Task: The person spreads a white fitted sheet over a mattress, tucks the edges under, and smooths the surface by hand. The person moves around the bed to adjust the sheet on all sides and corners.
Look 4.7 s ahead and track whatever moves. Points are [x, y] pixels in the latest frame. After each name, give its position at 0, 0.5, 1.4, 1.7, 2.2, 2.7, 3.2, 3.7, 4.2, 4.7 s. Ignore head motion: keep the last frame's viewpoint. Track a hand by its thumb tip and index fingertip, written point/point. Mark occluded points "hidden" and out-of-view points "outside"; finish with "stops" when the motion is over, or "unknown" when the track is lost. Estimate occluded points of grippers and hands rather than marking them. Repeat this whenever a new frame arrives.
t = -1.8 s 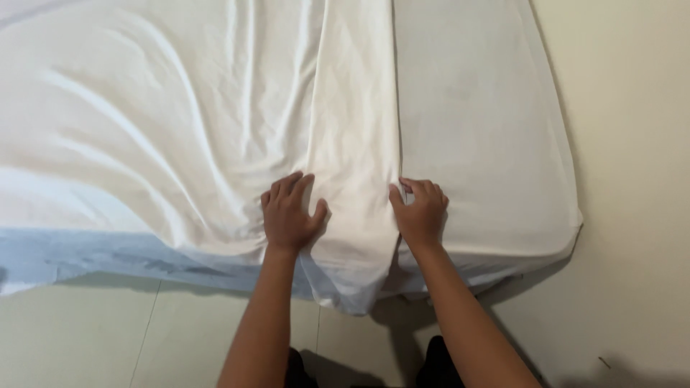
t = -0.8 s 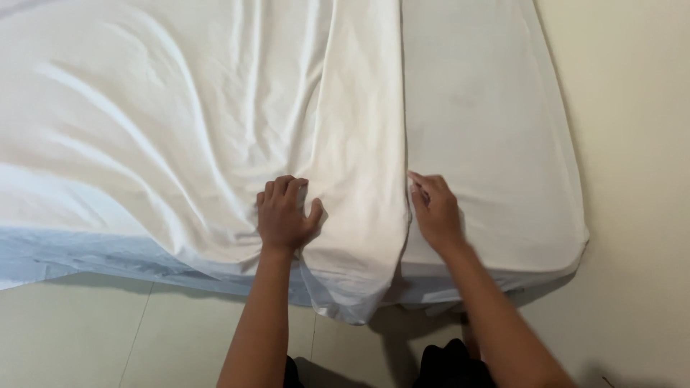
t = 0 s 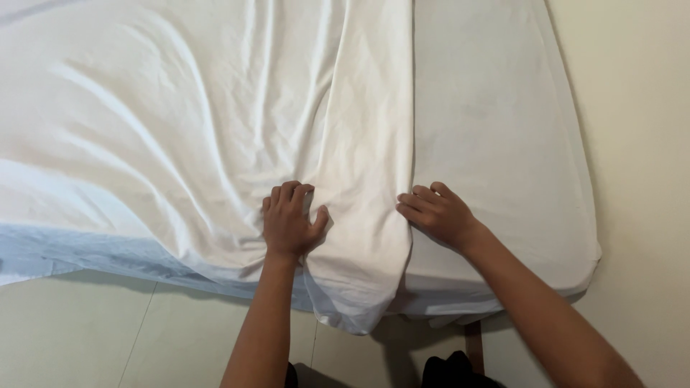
white bed sheet with folded-over edge: [237, 134] [239, 134] [254, 177] [264, 184] [256, 176] [256, 159] [252, 155] [256, 159] [233, 167] [223, 147]
left hand: [322, 209]/[311, 191] [323, 211]/[312, 193] [444, 248]/[418, 239] [448, 240]/[441, 243] [448, 244]/[449, 249] [451, 236]/[446, 244] [430, 196]/[430, 200] [442, 213]/[440, 215] [403, 194]/[390, 186] [377, 185]/[369, 170]
right hand: [411, 209]/[401, 205] [425, 207]/[414, 210] [448, 204]/[439, 198] [448, 205]/[444, 201] [460, 203]/[449, 208] [450, 179]/[437, 175] [442, 165]/[428, 161] [450, 176]/[437, 178] [404, 167]/[391, 158] [383, 164]/[370, 156]

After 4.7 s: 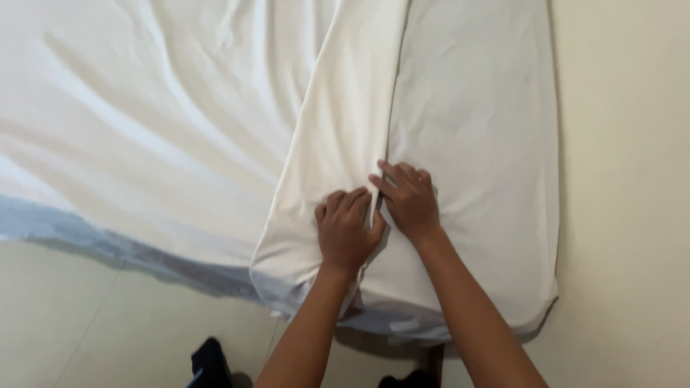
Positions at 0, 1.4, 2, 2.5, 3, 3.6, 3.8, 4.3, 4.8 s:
white bed sheet with folded-over edge: [213, 149] [201, 121] [200, 118] [188, 123] [190, 123] [185, 122] [187, 110] [195, 112] [193, 112]
left hand: [374, 215]/[369, 197] [368, 210]/[364, 189] [342, 191]/[340, 169] [320, 204]/[323, 177] [321, 206]/[325, 177] [317, 203]/[320, 175] [327, 188]/[327, 162] [294, 182]/[290, 155] [294, 185]/[291, 158]
right hand: [385, 190]/[373, 179] [385, 181]/[373, 172] [389, 176]/[372, 157] [367, 182]/[368, 160] [376, 163]/[361, 146] [375, 154]/[366, 149] [372, 155]/[367, 145] [363, 170]/[367, 152] [382, 168]/[376, 157]

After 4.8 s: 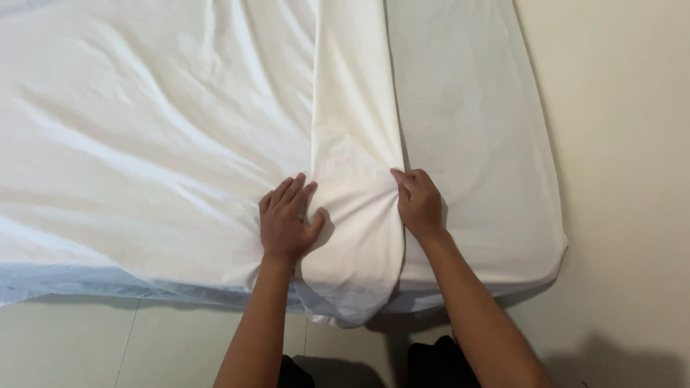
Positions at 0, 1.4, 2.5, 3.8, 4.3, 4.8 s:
white bed sheet with folded-over edge: [216, 156] [228, 134] [220, 135] [225, 134] [234, 130] [241, 128]
left hand: [320, 210]/[313, 185] [330, 213]/[329, 179] [325, 206]/[323, 174] [330, 186]/[323, 168] [333, 180]/[323, 150] [336, 180]/[330, 151]
right hand: [399, 181]/[391, 171] [402, 188]/[408, 190] [395, 185]/[408, 180] [399, 147]/[405, 156] [395, 146]/[403, 145] [412, 121]/[414, 126]

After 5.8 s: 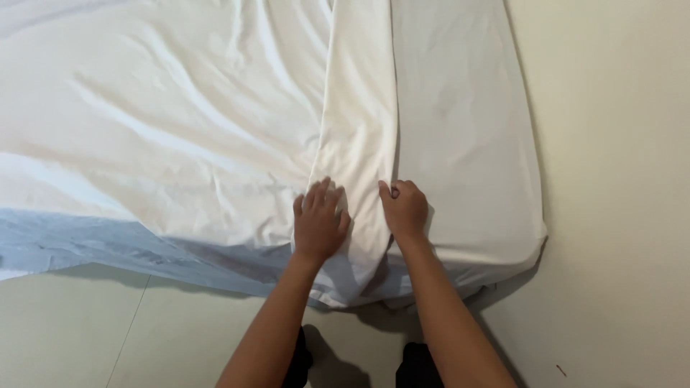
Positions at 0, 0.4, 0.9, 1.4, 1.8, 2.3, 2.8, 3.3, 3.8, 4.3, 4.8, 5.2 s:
white bed sheet with folded-over edge: [224, 135] [211, 130] [222, 120] [209, 118] [208, 119] [219, 116] [229, 117] [238, 127] [238, 136] [227, 136] [221, 138] [222, 142]
left hand: [344, 213]/[339, 187] [350, 227]/[346, 204] [313, 206]/[305, 200] [308, 204]/[302, 212] [313, 207]/[301, 200] [330, 198]/[322, 172] [331, 194]/[321, 170] [331, 193]/[320, 174] [328, 195]/[318, 176] [327, 198]/[318, 179] stops
right hand: [381, 184]/[392, 193] [390, 181]/[395, 188] [381, 200]/[395, 202] [389, 181]/[398, 196] [380, 182]/[397, 165] [377, 185]/[386, 169] [379, 181]/[385, 165] [380, 187]/[388, 171] [378, 189]/[386, 173] [380, 193]/[387, 177] stops

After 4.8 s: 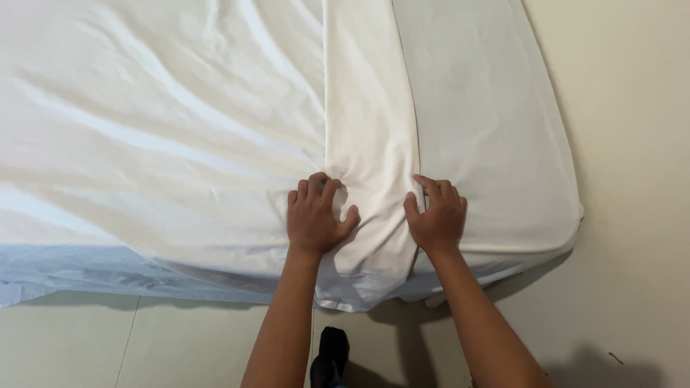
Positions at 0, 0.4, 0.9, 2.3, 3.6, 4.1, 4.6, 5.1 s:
white bed sheet with folded-over edge: [226, 142] [228, 146] [232, 146] [228, 140] [266, 152] [268, 149] [267, 151] [264, 144]
left hand: [352, 208]/[339, 189] [350, 207]/[338, 187] [348, 204]/[337, 185] [346, 252]/[349, 218] [346, 237]/[352, 207] [357, 259]/[342, 241] [355, 249]/[342, 253] [342, 250]/[339, 267]
right hand: [411, 197]/[416, 179] [411, 195]/[417, 180] [412, 193]/[416, 177] [430, 225]/[432, 205] [427, 249]/[439, 240] [429, 252]/[431, 261] [432, 264]/[432, 274] [431, 262]/[431, 277]

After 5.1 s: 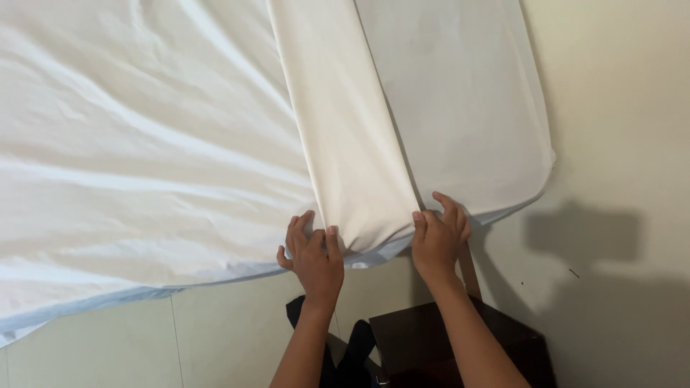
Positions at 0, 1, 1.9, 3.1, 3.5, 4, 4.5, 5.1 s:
white bed sheet with folded-over edge: [210, 145] [187, 158] [199, 167] [217, 181] [187, 201] [172, 206] [158, 199] [143, 180]
left hand: [331, 231]/[332, 243] [315, 253]/[287, 231] [244, 282]/[231, 263] [252, 281]/[245, 271] [265, 278]/[250, 259] [250, 275]/[241, 265] [234, 282]/[234, 277] [157, 214]/[129, 182]
right hand: [415, 215]/[417, 225] [399, 230]/[404, 222] [272, 274]/[270, 253] [271, 273]/[269, 262] [285, 264]/[288, 243] [275, 259]/[272, 253] [265, 261]/[266, 263] [244, 202]/[248, 169]

